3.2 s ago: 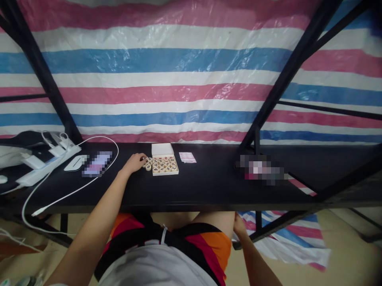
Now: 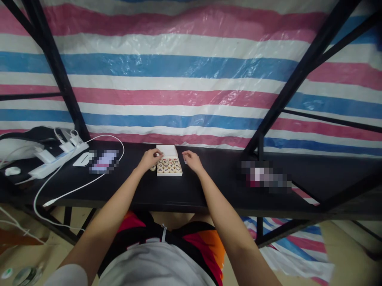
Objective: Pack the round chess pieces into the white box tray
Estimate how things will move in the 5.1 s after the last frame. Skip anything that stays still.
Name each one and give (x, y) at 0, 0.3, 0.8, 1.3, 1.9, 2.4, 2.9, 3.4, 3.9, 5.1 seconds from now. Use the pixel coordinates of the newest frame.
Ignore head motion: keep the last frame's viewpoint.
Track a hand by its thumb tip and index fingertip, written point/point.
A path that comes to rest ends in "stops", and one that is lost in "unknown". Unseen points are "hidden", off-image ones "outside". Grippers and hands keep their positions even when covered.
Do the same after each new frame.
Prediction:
round wooden chess piece: (154, 161) (154, 161) (154, 161) (154, 161) (154, 161) (154, 161) (154, 161) (154, 160) (162, 159) (163, 159)
round wooden chess piece: (158, 154) (170, 160) hidden hidden hidden hidden hidden hidden hidden hidden
left hand: (162, 156)/(161, 156) (171, 163)/(172, 163) (157, 159)/(158, 158) (151, 166)/(153, 163) (159, 158)/(160, 157) (158, 160)/(159, 161) (153, 165)/(153, 165) (152, 163)/(152, 162) (164, 159)/(164, 160) (166, 161)/(167, 163)
right hand: (184, 156)/(181, 155) (180, 159)/(178, 160) stops

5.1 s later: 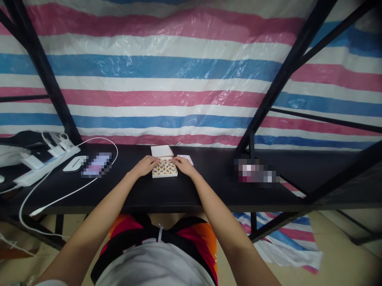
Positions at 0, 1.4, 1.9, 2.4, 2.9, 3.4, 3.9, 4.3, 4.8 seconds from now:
round wooden chess piece: hidden (147, 161) (146, 161) (145, 158) (162, 162) (173, 158) (172, 160) stops
left hand: (160, 161)/(162, 163) (148, 161)/(147, 163) (147, 162)/(146, 163) (149, 160)/(147, 161) (162, 164)/(161, 164) (152, 163)/(151, 165) (150, 170)/(149, 168) stops
right hand: (173, 161)/(171, 162) (174, 160)/(172, 161) (178, 161)/(174, 160) (176, 160)/(172, 160) (165, 164)/(160, 160) (173, 158)/(171, 157) stops

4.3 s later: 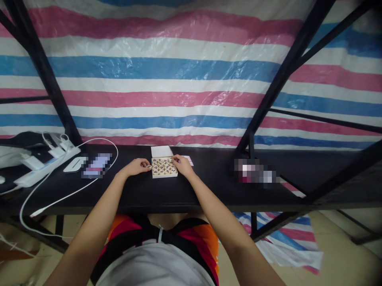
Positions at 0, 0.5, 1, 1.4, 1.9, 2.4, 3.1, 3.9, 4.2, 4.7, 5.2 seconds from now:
folded pink and white paper: (189, 160) (189, 160) (189, 160) (189, 160) (189, 160) (189, 160) (182, 164) (184, 169) (183, 171) (167, 166) (166, 169)
round wooden chess piece: (149, 168) (148, 166) (148, 166) (146, 158) (166, 158) (168, 158) hidden hidden hidden hidden hidden
left hand: (151, 169)/(149, 167) (151, 168)/(149, 166) (152, 168)/(150, 166) (148, 160)/(148, 157) (167, 159)/(167, 160) (167, 160)/(167, 160) (151, 160)/(151, 160) (151, 161)/(153, 161) (151, 161)/(153, 160) (160, 160)/(161, 159) (163, 166)/(165, 163)
right hand: (172, 160)/(171, 159) (171, 160)/(169, 159) (171, 159)/(170, 160) (171, 159)/(170, 160) (177, 161)/(170, 159) (177, 162)/(170, 159) (184, 161)/(185, 157) (181, 161)/(182, 159) (181, 162)/(179, 159) (169, 157)/(170, 155) (167, 157)/(165, 157)

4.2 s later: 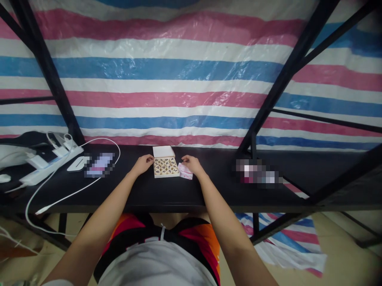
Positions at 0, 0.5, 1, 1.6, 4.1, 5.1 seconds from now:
folded pink and white paper: (185, 171) (169, 166) (169, 169) (166, 165) hidden hidden
left hand: (153, 161)/(154, 161) (162, 161)/(162, 160) (164, 166)/(167, 163) (160, 165)/(160, 166) (156, 156)/(158, 160) (162, 169)/(156, 161)
right hand: (183, 163)/(181, 159) (170, 157)/(171, 156) (168, 158)/(167, 158) (178, 159)/(175, 160) unknown

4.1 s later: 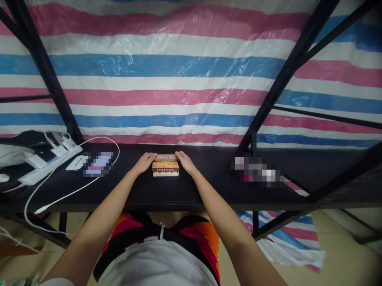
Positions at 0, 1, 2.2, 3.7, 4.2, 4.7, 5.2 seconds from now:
chess box with hinged lid: (165, 164) (166, 166) (163, 158) (162, 157) (162, 154) (165, 156) (163, 159)
left hand: (156, 154)/(157, 158) (161, 167)/(156, 159) (159, 159)/(158, 156) (156, 156)/(155, 150) (161, 158)/(159, 151) (158, 154)/(156, 148) (156, 153)/(156, 153)

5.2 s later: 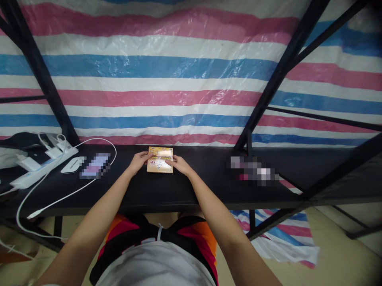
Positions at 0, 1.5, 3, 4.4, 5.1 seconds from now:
chess box with hinged lid: (160, 160) (161, 155) (162, 171) stops
left hand: (153, 155)/(153, 155) (159, 155)/(159, 149) (151, 151)/(151, 159) (151, 156)/(151, 159) (150, 160)/(150, 162)

